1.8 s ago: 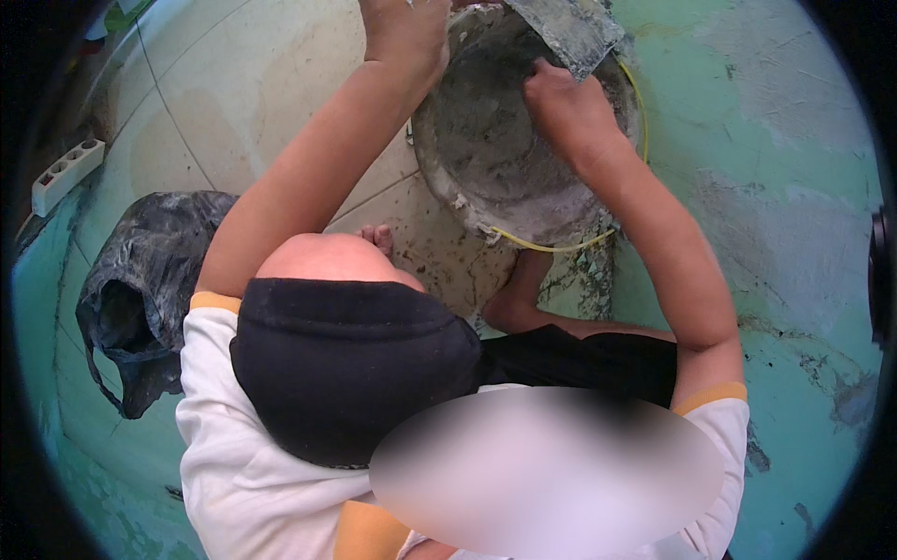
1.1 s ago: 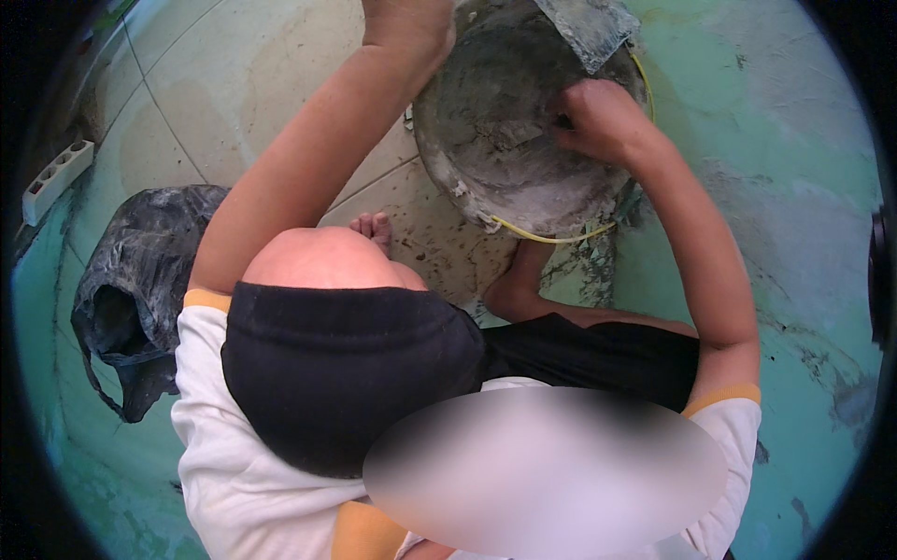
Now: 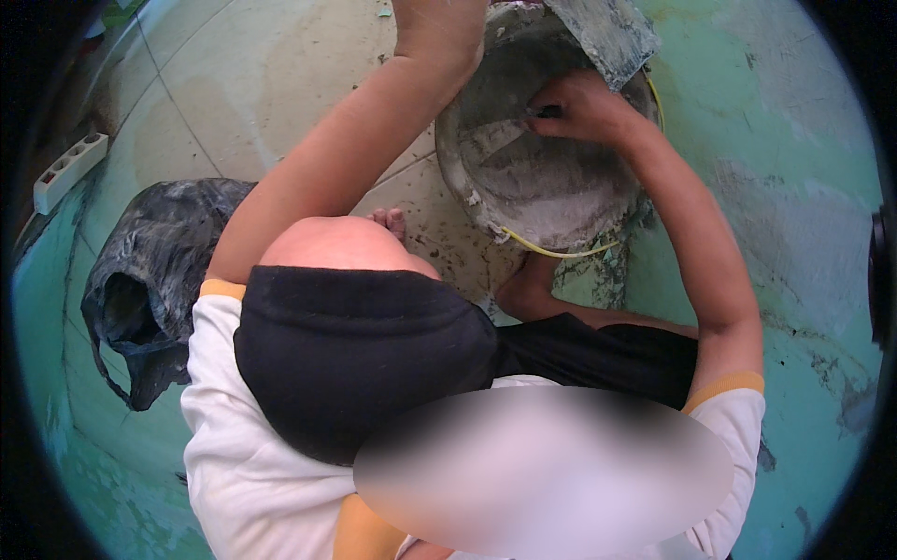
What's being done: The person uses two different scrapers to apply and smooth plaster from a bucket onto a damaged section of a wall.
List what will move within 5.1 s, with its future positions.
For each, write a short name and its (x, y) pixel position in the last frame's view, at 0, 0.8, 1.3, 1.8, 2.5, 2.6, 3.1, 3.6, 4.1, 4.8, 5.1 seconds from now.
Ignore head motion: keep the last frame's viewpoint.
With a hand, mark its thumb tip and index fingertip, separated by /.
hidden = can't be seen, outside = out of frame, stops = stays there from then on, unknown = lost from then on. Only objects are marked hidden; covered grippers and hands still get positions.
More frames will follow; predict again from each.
wide rectangular metal trowel: (600, 25) outside hidden hidden hidden hidden hidden hidden hidden hidden hidden
narrow putty knife with black handle: (507, 130) (645, 139) hidden hidden hidden hidden hidden hidden hidden hidden hidden
right hand: (531, 124)/(539, 108) (689, 163)/(681, 156) unknown

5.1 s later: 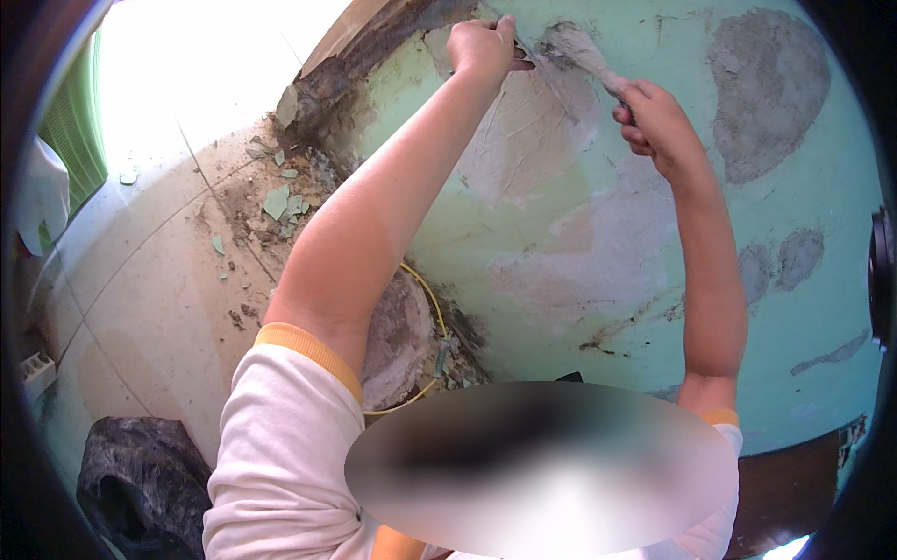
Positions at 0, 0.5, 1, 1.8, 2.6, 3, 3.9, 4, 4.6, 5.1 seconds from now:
narrow putty knife with black handle: (598, 67) (593, 57) (607, 62) (629, 66) (620, 54) (646, 50) (601, 44) (596, 47) (569, 41) (588, 11)
right hand: (617, 84)/(614, 96) (611, 66)/(604, 74) (637, 76)/(623, 75) (657, 75)/(651, 80) (648, 54)/(649, 70) (674, 55)/(675, 68) (654, 61)/(629, 36) (654, 54)/(623, 33) (611, 29)/(600, 33) (633, 6)/(622, 10)

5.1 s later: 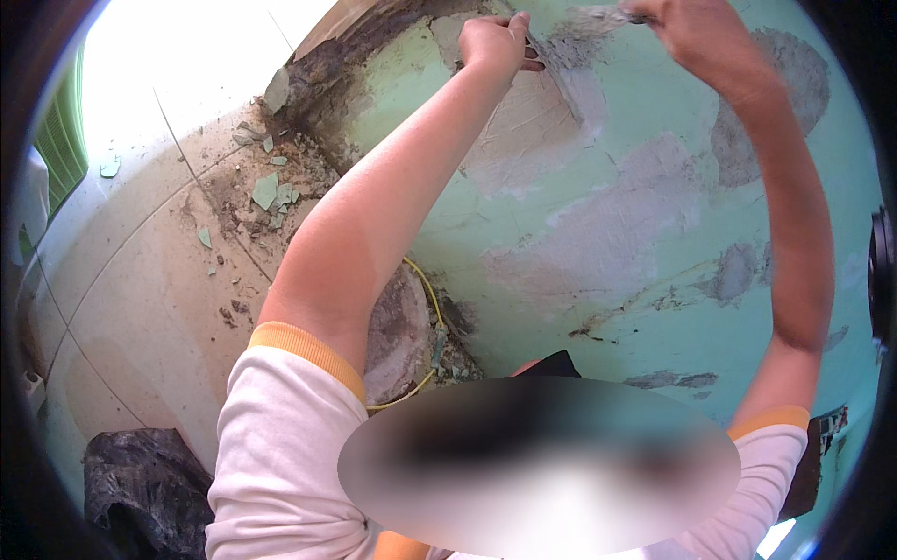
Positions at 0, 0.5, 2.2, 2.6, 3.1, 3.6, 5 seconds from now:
wide rectangular metal trowel: (549, 66) (549, 67) hidden (385, 202) (364, 307) (369, 324) (349, 313)
narrow putty knife with black handle: (610, 17) (618, 41) (421, 299) (458, 291) (414, 293) (410, 318) (433, 273)
left hand: (526, 16)/(520, 29) (526, 18)/(522, 33) (418, 16)/(424, 24) (371, 121)/(369, 135) (355, 270)/(340, 287) (390, 276)/(366, 271) (347, 275)/(327, 279)
right hand: (655, 19)/(643, 20) (664, 53)/(653, 50) (449, 301)/(445, 291) (495, 298)/(482, 292) (450, 302)/(432, 306) (434, 321)/(438, 343) (472, 311)/(459, 286)

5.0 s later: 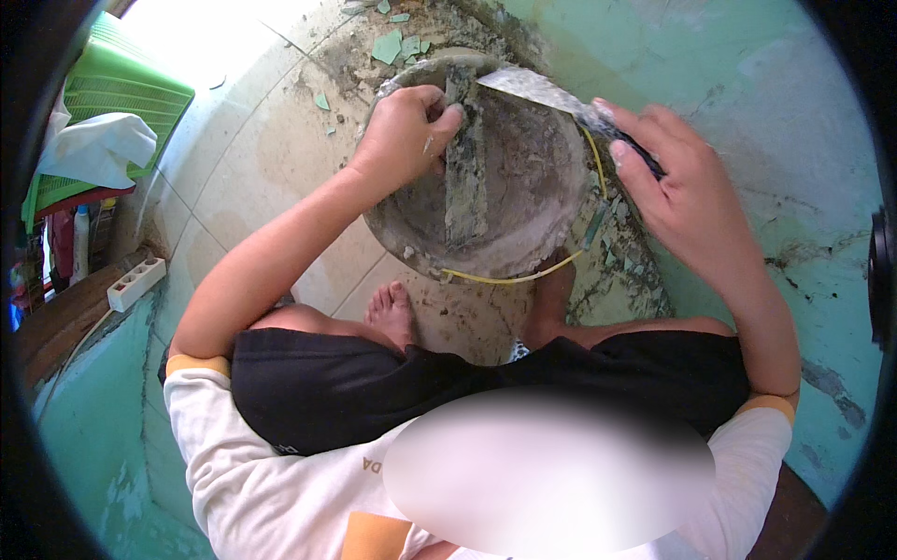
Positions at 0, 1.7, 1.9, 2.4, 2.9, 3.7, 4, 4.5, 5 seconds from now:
wide rectangular metal trowel: (465, 160) (402, 100) (409, 92) (410, 77) (410, 75) (408, 83) (411, 85) (416, 83) (370, 67)
narrow putty knife with black handle: (558, 99) (524, 156) (509, 161) (504, 155) hidden hidden (487, 182) (514, 183) (491, 194)
left hand: (458, 112)/(439, 121) (338, 72)/(350, 79) (332, 61)/(350, 69) (320, 63)/(340, 67) (320, 64)/(338, 65) (322, 61)/(340, 71) (324, 59)/(344, 68) (328, 59)/(346, 69) (335, 70)/(346, 82)
right hand: (619, 163)/(603, 126) (541, 156)/(559, 156) (529, 162)/(545, 162) (509, 142)/(521, 139) (478, 152)/(487, 152) (502, 193)/(507, 191) (503, 192)/(517, 189) (520, 187)/(536, 186) (512, 199)/(525, 193)

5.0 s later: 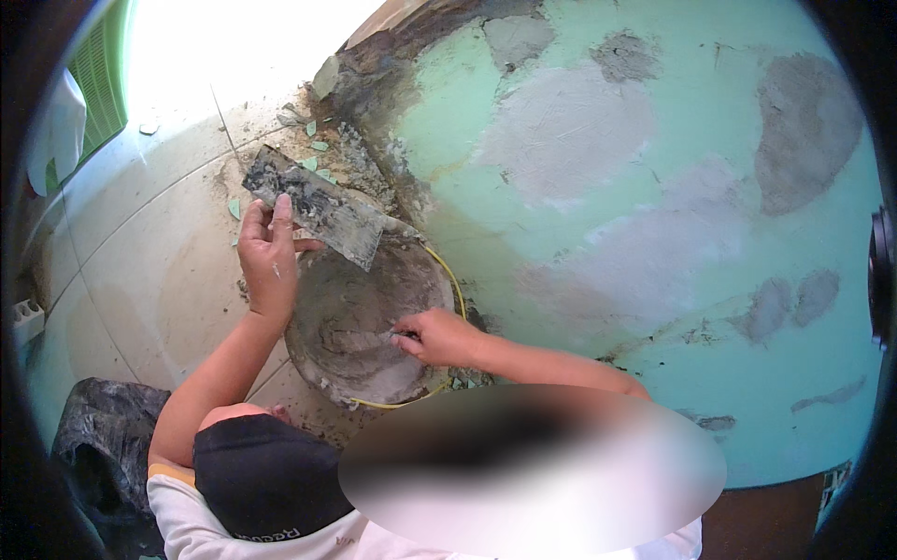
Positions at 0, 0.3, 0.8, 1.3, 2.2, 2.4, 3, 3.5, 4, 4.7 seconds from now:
wide rectangular metal trowel: (314, 204) (312, 207) (313, 210) (374, 278) (341, 250) (345, 250) (346, 259) (341, 260) (340, 257) (333, 248)
narrow putty knife with black handle: (376, 335) (385, 330) (464, 293) (426, 284) (368, 320) (373, 323) (385, 331) (370, 358) (352, 352) (347, 322)
left hand: (286, 195)/(287, 209) (280, 198)/(282, 210) (283, 199)/(287, 212) (371, 260)/(354, 259) (279, 203)/(287, 210) (282, 203)/(289, 211) (287, 207)/(291, 214) (290, 210)/(293, 219) stops
right hand: (396, 340)/(403, 335) (419, 327)/(417, 326) (512, 299)/(495, 300) (454, 295)/(452, 293) (384, 330)/(387, 323) (375, 346)/(368, 339) (398, 342)/(411, 345) (382, 368)/(396, 369) (365, 357)/(376, 360) (373, 319)/(374, 326)

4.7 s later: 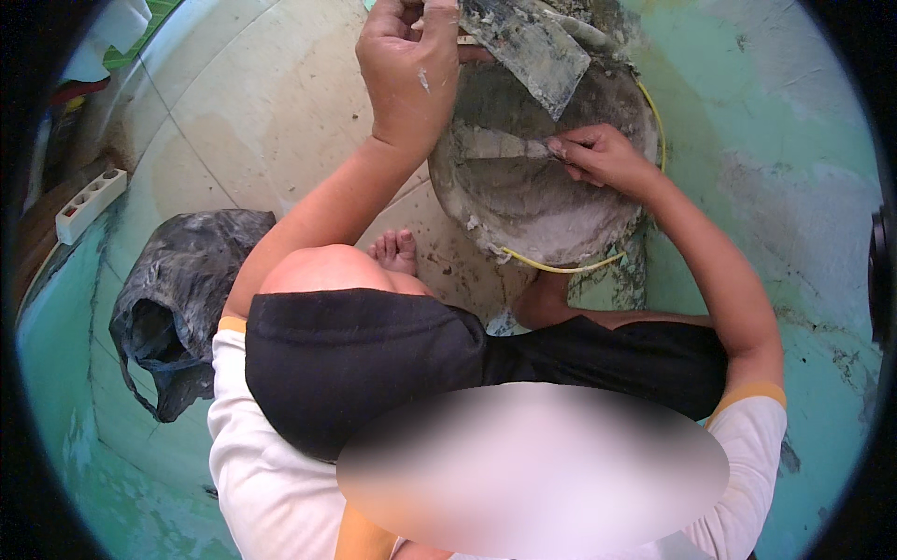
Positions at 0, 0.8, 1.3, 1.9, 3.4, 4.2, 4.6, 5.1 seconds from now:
narrow putty knife with black handle: (516, 146) (709, 105) hidden hidden hidden hidden hidden hidden
right hand: (551, 149)/(547, 158) (739, 175)/(720, 162) unknown

